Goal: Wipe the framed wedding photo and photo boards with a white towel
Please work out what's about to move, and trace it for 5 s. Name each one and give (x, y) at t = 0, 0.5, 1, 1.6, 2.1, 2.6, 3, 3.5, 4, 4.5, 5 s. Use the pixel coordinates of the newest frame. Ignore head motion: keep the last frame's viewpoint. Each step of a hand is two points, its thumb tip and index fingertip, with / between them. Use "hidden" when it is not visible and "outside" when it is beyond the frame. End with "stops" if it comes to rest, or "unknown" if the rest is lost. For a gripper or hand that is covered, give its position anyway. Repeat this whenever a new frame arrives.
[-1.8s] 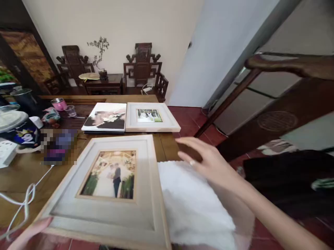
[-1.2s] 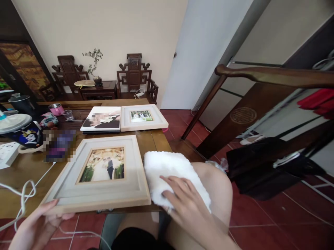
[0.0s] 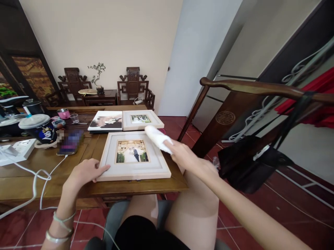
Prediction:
white towel: (159, 139) (158, 145) (152, 140) (149, 134) (157, 158) (129, 126) (135, 133) (163, 133) (150, 131) (159, 155) (152, 137)
left hand: (110, 165)/(98, 173) (109, 158)/(117, 146) (107, 160)/(116, 149) (108, 156)/(115, 148) (109, 155)/(114, 146) (107, 155)/(115, 148) (107, 156)/(115, 145) (108, 155)/(115, 145) (114, 152)/(117, 146) stops
right hand: (177, 151)/(162, 144) (173, 160)/(155, 153) (162, 152)/(145, 145) (156, 142)/(140, 137) (167, 168)/(144, 165) (130, 135)/(117, 132) (130, 142)/(126, 140) (167, 139)/(154, 138) (159, 140)/(147, 136) (169, 167)/(150, 165) (158, 147)/(144, 143)

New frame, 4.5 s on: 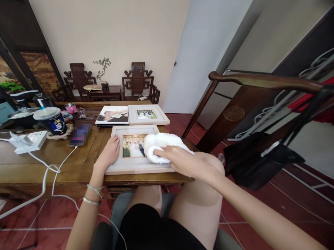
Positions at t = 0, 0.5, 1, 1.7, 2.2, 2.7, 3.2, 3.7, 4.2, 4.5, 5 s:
white towel: (165, 148) (158, 131) (166, 151) (169, 124) (176, 118) (163, 146) (155, 130) (160, 155) (151, 130) (157, 148) (153, 131)
right hand: (175, 159)/(156, 157) (164, 141)/(150, 137) (174, 161)/(156, 162) (169, 117)/(167, 118) (178, 121)/(171, 110) (173, 156)/(153, 154) (158, 140)/(144, 135) (168, 169)/(147, 165) (153, 140)/(139, 134) (161, 159)/(143, 158) (150, 141)/(140, 134)

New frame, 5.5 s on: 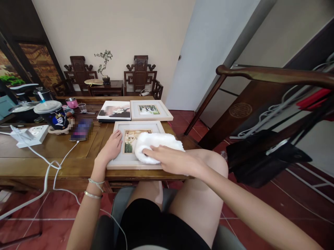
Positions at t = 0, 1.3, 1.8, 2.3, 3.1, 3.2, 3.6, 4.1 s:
white towel: (158, 147) (148, 133) (147, 143) (144, 128) (141, 138) (139, 130) (141, 138) (144, 136)
right hand: (163, 159)/(144, 155) (152, 144)/(133, 139) (152, 153)/(132, 153) (146, 138)/(129, 134) (145, 147)/(127, 146) (141, 141)/(126, 140) (144, 148)/(129, 149) (150, 145)/(133, 145)

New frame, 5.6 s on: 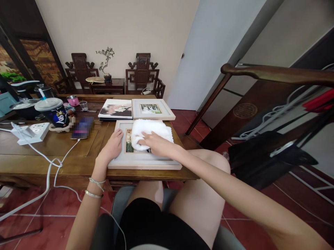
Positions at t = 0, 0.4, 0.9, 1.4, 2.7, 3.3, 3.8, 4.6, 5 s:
white towel: (151, 135) (165, 135) (170, 136) (143, 149) (192, 151) (178, 131) (172, 126) (160, 120) (173, 126)
right hand: (155, 144)/(139, 145) (171, 143)/(153, 145) (172, 145)/(158, 147) (145, 162)/(130, 161) (177, 161)/(169, 161) (175, 143)/(164, 142) (178, 127)/(163, 126) (155, 126)/(151, 128) (171, 134)/(164, 137)

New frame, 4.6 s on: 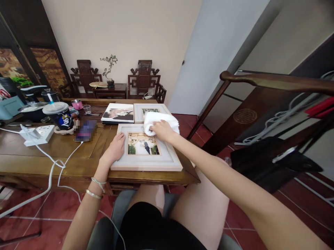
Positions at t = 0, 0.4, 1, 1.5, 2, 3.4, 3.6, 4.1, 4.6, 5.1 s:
white towel: (161, 124) (173, 130) (172, 136) (175, 141) (166, 125) (147, 159) (176, 161) (167, 126) (170, 145) (165, 137)
right hand: (156, 129)/(153, 131) (172, 138)/(165, 141) (175, 143)/(162, 141) (176, 148)/(163, 146) (166, 131)/(157, 127) (141, 175)/(132, 171) (173, 178)/(158, 175) (170, 137)/(159, 133) (168, 155)/(160, 158) (163, 147)/(152, 141)

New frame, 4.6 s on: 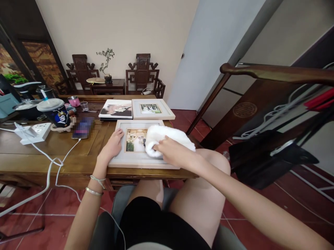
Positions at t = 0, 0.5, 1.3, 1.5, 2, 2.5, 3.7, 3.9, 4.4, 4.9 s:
white towel: (168, 141) (163, 133) (167, 151) (162, 132) (164, 145) (154, 125) (145, 135) (147, 149) (140, 124) (139, 137)
left hand: (118, 142)/(126, 133) (118, 143)/(127, 134) (118, 142)/(126, 134) (117, 142)/(125, 134) (118, 140)/(125, 133) (118, 141)/(125, 133) (118, 141)/(125, 133) (118, 141)/(125, 133) (124, 134)/(125, 127) (125, 133)/(125, 128)
right hand: (166, 151)/(158, 154) (161, 143)/(150, 137) (168, 159)/(157, 162) (160, 143)/(148, 138) (162, 154)/(156, 159) (151, 137)/(140, 133) (145, 145)/(132, 147) (149, 159)/(136, 164) (133, 135)/(126, 135) (136, 146)/(126, 147)

